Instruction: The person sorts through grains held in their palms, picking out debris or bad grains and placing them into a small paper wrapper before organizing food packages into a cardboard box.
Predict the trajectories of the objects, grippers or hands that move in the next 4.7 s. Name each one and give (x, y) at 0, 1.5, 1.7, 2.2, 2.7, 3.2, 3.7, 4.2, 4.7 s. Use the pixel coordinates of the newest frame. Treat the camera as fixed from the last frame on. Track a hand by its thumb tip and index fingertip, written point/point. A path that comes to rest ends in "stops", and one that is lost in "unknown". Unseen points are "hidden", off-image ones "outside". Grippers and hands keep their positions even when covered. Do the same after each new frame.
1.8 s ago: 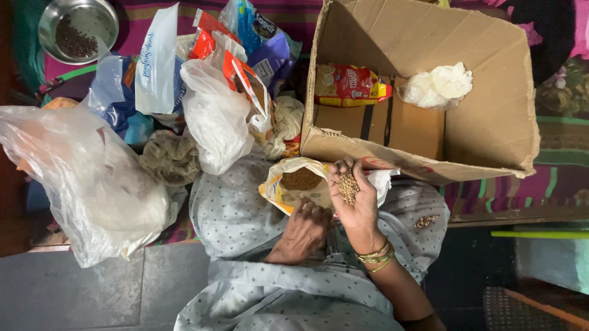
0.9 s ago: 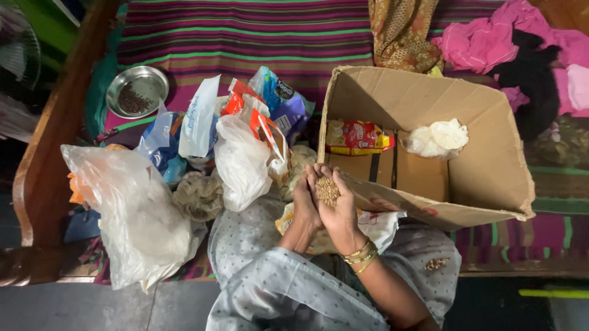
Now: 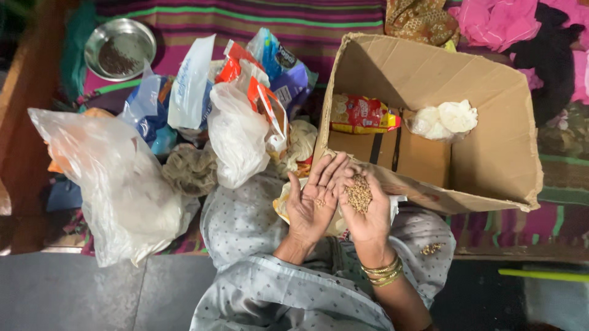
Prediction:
handful of tan grains: (358, 193) (341, 202) (330, 207) (339, 209) (356, 192) (350, 195) (353, 199) (348, 202) (347, 199)
left hand: (288, 171)/(330, 156) (281, 170)/(338, 169) (287, 173)/(347, 174) (340, 207)/(380, 187) (328, 207)/(323, 197) (336, 210)/(334, 189) (336, 220)/(343, 193) (337, 221)/(344, 182) (336, 219)/(346, 189)
right hand: (370, 172)/(363, 171) (354, 181)/(347, 179) (345, 192)/(331, 187) (347, 188)/(332, 180) (377, 170)/(361, 175) (368, 173)/(353, 179) (373, 179)/(359, 180) (360, 174)/(343, 174) (357, 173)/(340, 167)

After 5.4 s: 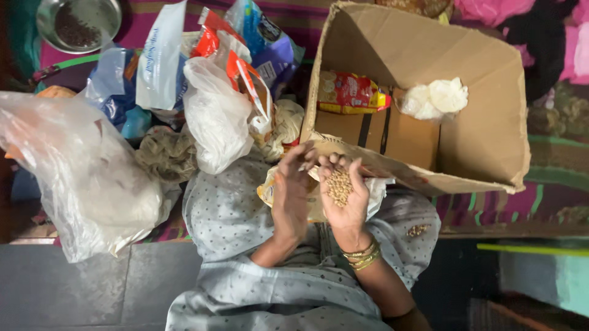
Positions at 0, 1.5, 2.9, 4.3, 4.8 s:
handful of tan grains: (339, 188) (341, 200) (335, 198) (354, 193) (338, 195)
left hand: (275, 177)/(301, 153) (302, 198)/(329, 157) (318, 190)/(327, 162) (284, 186)/(312, 159) (316, 198)/(308, 178)
right hand: (360, 161)/(345, 163) (370, 166)/(353, 168) (357, 165)/(340, 163) (375, 164)/(366, 162) (355, 171)/(344, 163)

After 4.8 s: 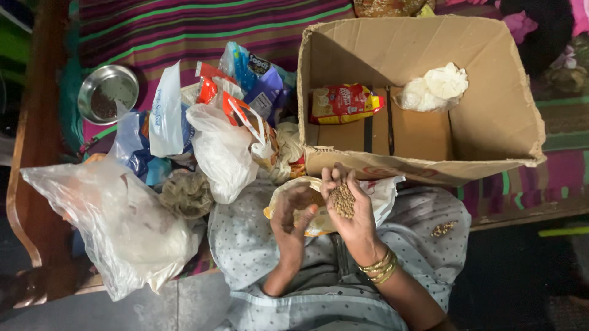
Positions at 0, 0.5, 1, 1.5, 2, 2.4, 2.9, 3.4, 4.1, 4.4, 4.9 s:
handful of tan grains: (343, 200) (329, 195) (331, 197) (327, 198) (324, 203) (321, 203) (329, 196) stops
left hand: (316, 207)/(305, 190) (325, 212)/(323, 204) (310, 202)/(308, 197) (315, 205)/(305, 190) (312, 205)/(302, 192) (310, 210)/(290, 194) (316, 220)/(317, 193) (321, 221)/(327, 199) (307, 219)/(314, 208) (310, 207)/(313, 201) (316, 206)/(317, 205)
right hand: (355, 174)/(342, 169) (336, 169)/(318, 169) (340, 169)/(319, 168) (336, 169)/(314, 162) (321, 182)/(313, 169) (321, 180)/(309, 163) (342, 168)/(317, 163) (338, 169)/(317, 163) (343, 166)/(324, 163) (343, 167)/(322, 166) (343, 169)/(319, 171)

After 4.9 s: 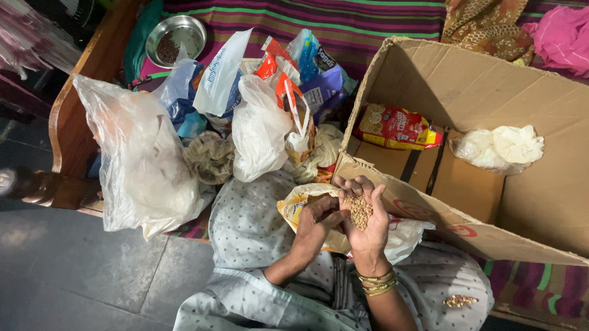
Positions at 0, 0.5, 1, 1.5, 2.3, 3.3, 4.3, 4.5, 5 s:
left hand: (344, 212)/(345, 213) (343, 215)/(344, 213) (346, 210)/(346, 211) (343, 225)/(350, 210) (347, 212)/(349, 208) (333, 219)/(336, 213) (336, 223)/(351, 212) (340, 211)/(339, 212) (338, 220)/(334, 216)

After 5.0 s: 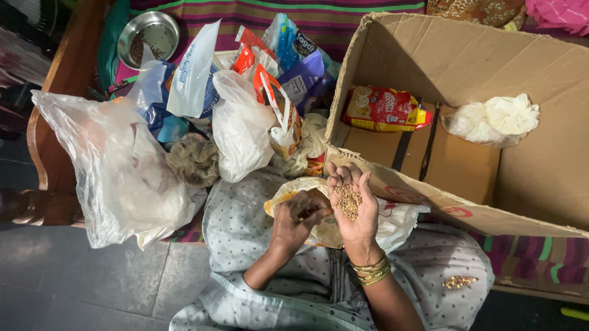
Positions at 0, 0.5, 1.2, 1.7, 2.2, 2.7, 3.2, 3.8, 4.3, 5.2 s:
handful of tan grains: (347, 200) (348, 199) (351, 204) (354, 213) (355, 215) (322, 216) (319, 215) (321, 218) (318, 218) (318, 209)
left hand: (327, 213)/(322, 210) (312, 202)/(315, 200) outside/(482, 273) (346, 232)/(316, 190) (308, 181)/(349, 172) (303, 178)/(344, 160) (304, 178)/(338, 166) (308, 181)/(342, 170) (308, 177)/(339, 167) (297, 174)/(330, 159)
right hand: (370, 173)/(350, 167) (370, 172)/(347, 165) (375, 177)/(353, 168) (372, 178)/(357, 172) (376, 185)/(350, 177) (359, 195)/(326, 189) (337, 210)/(312, 199) (357, 208)/(319, 185) (342, 198)/(329, 178) (338, 211)/(337, 195)

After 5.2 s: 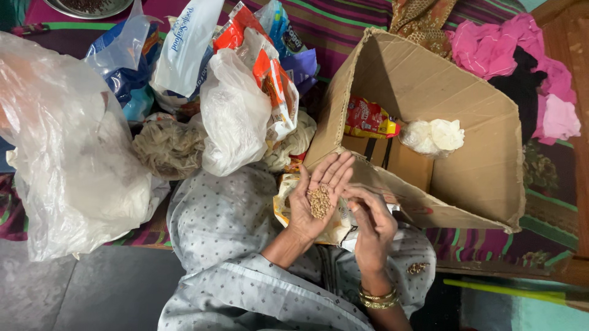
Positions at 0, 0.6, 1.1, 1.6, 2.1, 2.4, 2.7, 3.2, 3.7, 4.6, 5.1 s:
handful of tan grains: (318, 201) (318, 209) (321, 210) (328, 221) (326, 220) (321, 217) (325, 216) (325, 219) (333, 222) (328, 214) (332, 216)
left hand: (299, 164)/(336, 154) (307, 170)/(347, 166) (311, 174)/(345, 170) (320, 184)/(358, 179) (316, 182)/(346, 184) (307, 180)/(345, 182) (312, 180)/(348, 172) (314, 179)/(351, 174) (322, 184)/(359, 177) (309, 178)/(348, 177) (315, 178)/(349, 181)
right hand: (351, 204)/(352, 189) (326, 213)/(324, 200) (376, 203)/(368, 195) (355, 197)/(347, 178) (363, 195)/(357, 188) (395, 195)/(381, 184) (404, 217)/(351, 204) (417, 197)/(389, 189) (361, 200)/(343, 180) (389, 206)/(343, 197) (360, 198)/(344, 190)

